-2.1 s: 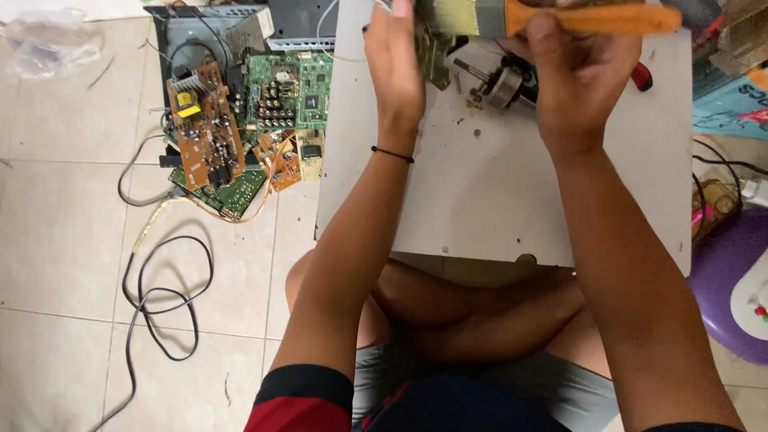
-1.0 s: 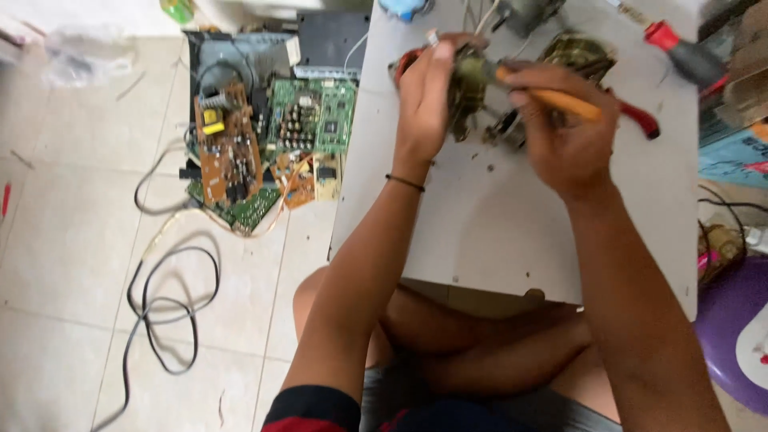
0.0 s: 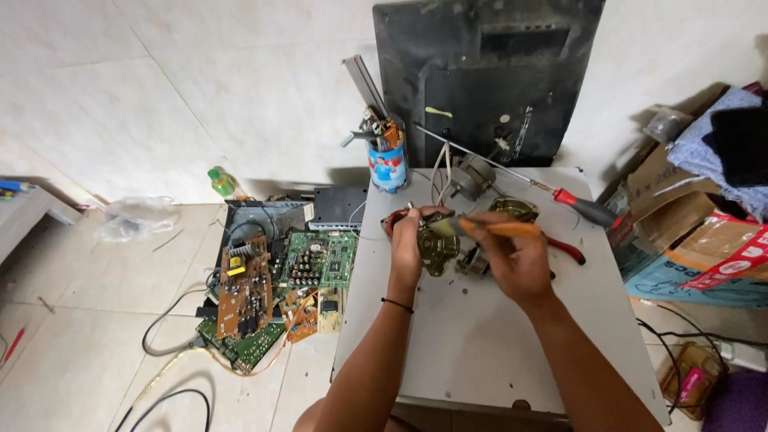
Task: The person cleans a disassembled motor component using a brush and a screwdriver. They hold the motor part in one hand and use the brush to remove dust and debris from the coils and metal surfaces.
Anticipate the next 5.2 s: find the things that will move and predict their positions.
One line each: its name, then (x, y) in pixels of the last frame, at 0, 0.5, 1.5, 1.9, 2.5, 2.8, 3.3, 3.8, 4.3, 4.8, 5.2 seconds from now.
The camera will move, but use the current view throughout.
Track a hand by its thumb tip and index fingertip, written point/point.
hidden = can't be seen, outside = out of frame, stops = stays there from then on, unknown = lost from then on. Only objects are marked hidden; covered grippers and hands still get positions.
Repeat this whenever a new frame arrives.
orange-handled paintbrush: (482, 228) (485, 226) (505, 212) (504, 211) (515, 215) (459, 326) stops
round metal motor end cover with pin: (437, 244) (442, 247) (438, 241) (443, 246) (420, 233) (402, 224) (407, 222) (416, 221) (418, 227) (424, 227) (425, 226)
red-handled long-nose pliers: (554, 247) (554, 247) (554, 247) (554, 247) (554, 247) (554, 247) (554, 247) (537, 243) (555, 270) (560, 266) (497, 217)
left hand: (415, 206)/(448, 208) (419, 208)/(454, 213) (407, 216)/(430, 203) (417, 220)/(425, 206) (387, 204)/(411, 198) (368, 208)/(390, 192) (381, 201)/(395, 187) (406, 220)/(401, 196) (406, 220)/(401, 200) (405, 217)/(412, 202) (408, 213)/(415, 200)
right hand: (468, 227)/(461, 227) (474, 231)/(464, 229) (512, 209)/(501, 205) (517, 207)/(504, 201) (522, 200)/(499, 212) (434, 315)/(459, 322) (490, 227)/(490, 224) (531, 267)/(555, 249) (556, 278)/(575, 301) (589, 266)/(554, 254) (496, 223)/(492, 213)

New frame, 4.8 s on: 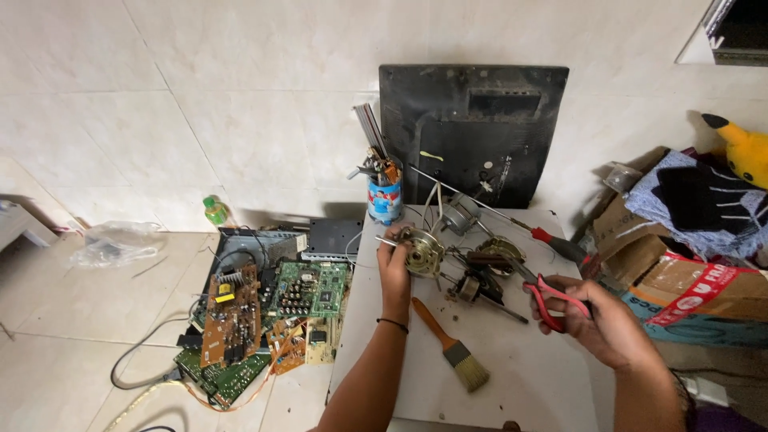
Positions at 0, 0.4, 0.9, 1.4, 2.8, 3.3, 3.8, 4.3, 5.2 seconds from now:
round metal motor end cover with pin: (422, 253) (424, 252) (432, 252) (430, 252) (442, 267) (445, 272) (442, 275) (447, 274) (447, 279)
red-handled long-nose pliers: (542, 290) (492, 244) (492, 258) (491, 260) (484, 257) (484, 256) (480, 257) (482, 254) (487, 256)
left hand: (406, 243)/(412, 230) (409, 239)/(415, 229) (417, 237)/(423, 228) (420, 232)/(419, 222) (449, 253)/(436, 242) (454, 261)/(443, 248) (452, 262)/(442, 251) (459, 263)/(451, 251) (459, 269)/(449, 257)
right hand: (567, 291)/(537, 282) (485, 252)/(481, 245) (481, 268)/(482, 257) (474, 263)/(472, 267) (474, 262)/(465, 273) (471, 263)/(469, 273) (471, 264)/(465, 275) (477, 261)/(467, 272) (470, 260)/(471, 288)

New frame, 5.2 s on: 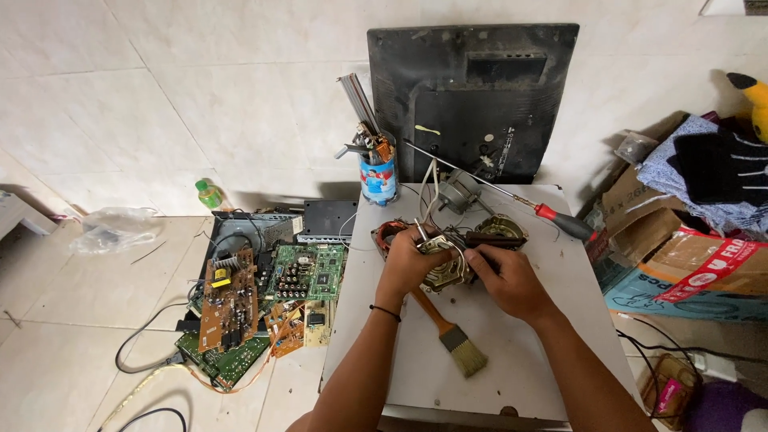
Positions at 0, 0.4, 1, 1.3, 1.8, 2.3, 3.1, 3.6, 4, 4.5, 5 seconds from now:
red-handled long-nose pliers: (472, 250) (472, 251) (490, 239) (474, 246) stops
right hand: (467, 243)/(469, 274) (470, 247)/(472, 277) (492, 238)/(484, 257) (474, 245)/(474, 253) (469, 247)/(469, 257) (469, 243)/(467, 266) (470, 244)/(478, 281) (470, 239)/(466, 269) (470, 240)/(464, 269) (467, 240)/(469, 274) (465, 237)/(471, 279)

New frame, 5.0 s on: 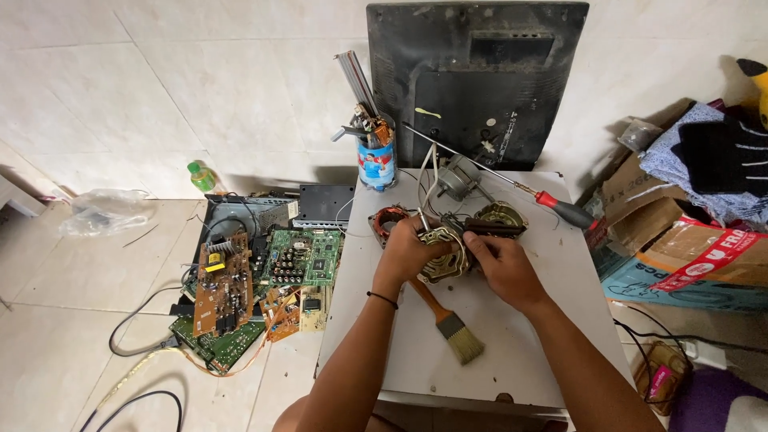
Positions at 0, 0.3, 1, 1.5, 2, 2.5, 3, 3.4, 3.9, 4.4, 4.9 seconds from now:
round metal motor end cover with pin: (443, 253) (442, 253) (445, 239) (448, 241) (445, 241) (455, 230) (432, 216) (433, 218) (435, 218) (429, 233) (436, 230)
red-handled long-nose pliers: (469, 235) (470, 235) (479, 240) (482, 241) (480, 237) (491, 232) (491, 234) (489, 233) (495, 233) stops
left hand: (457, 246)/(448, 231) (456, 243)/(449, 229) (459, 229)/(453, 218) (462, 235)/(458, 222) (446, 225)/(444, 209) (458, 231)/(451, 201) (427, 214)/(433, 195) (429, 223)/(438, 200) (426, 225)/(440, 198) (435, 215)/(439, 222) (421, 208)/(436, 207)
right hand: (464, 225)/(469, 267) (469, 228)/(471, 265) (461, 246)/(470, 240) (467, 244)/(469, 239) (469, 240)/(473, 236) (472, 230)/(472, 243) (483, 234)/(488, 239) stops

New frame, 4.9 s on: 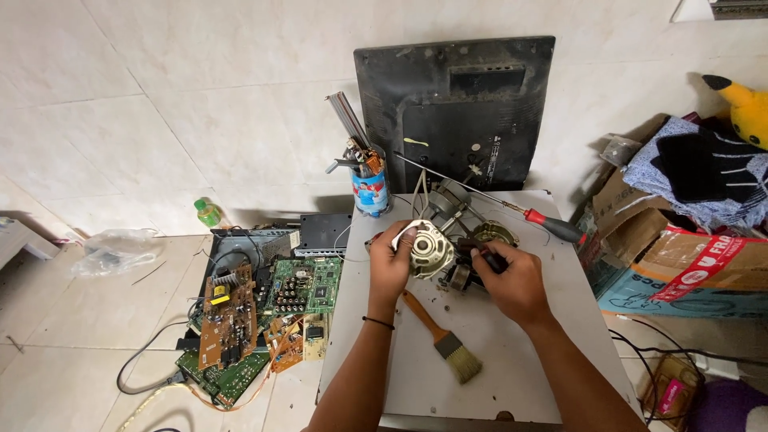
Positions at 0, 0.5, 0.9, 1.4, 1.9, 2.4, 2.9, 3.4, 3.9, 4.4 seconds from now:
round metal motor end cover with pin: (425, 248) (421, 240) (421, 242) (435, 253) (440, 262) (441, 261) (435, 260) (429, 258) (435, 253) (439, 253)
left hand: (410, 229)/(424, 227) (397, 229)/(409, 219) (401, 228)/(413, 221) (419, 232)/(429, 228) (434, 242)/(446, 239) (434, 241)/(439, 237) (432, 243)/(431, 255) (427, 240)/(430, 245) (424, 234)/(430, 231) (438, 239)/(432, 220)

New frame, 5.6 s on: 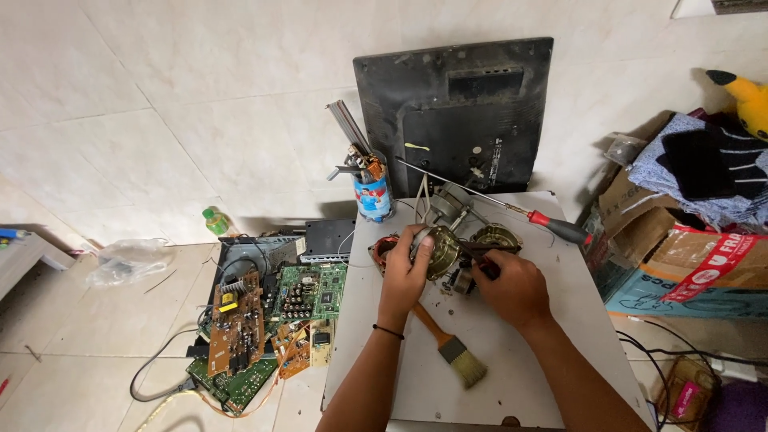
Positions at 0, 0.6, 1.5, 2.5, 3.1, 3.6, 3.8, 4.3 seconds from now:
round metal motor end cover with pin: (437, 251) (428, 246) (440, 251) (449, 251) (459, 266) (455, 267) (459, 270) (460, 272)
left hand: (423, 236)/(432, 235) (413, 224)/(414, 219) (420, 233)/(413, 233) (464, 262)/(442, 225) (477, 290)/(459, 238) (475, 286)/(455, 236) (477, 292)/(462, 241) (478, 294)/(467, 243)
right hand: (473, 262)/(484, 271) (471, 262)/(484, 268) (468, 275)/(477, 264) (460, 272)/(473, 266) (454, 275)/(478, 270) (454, 274)/(462, 259) (457, 274)/(472, 264) (456, 278)/(461, 275)

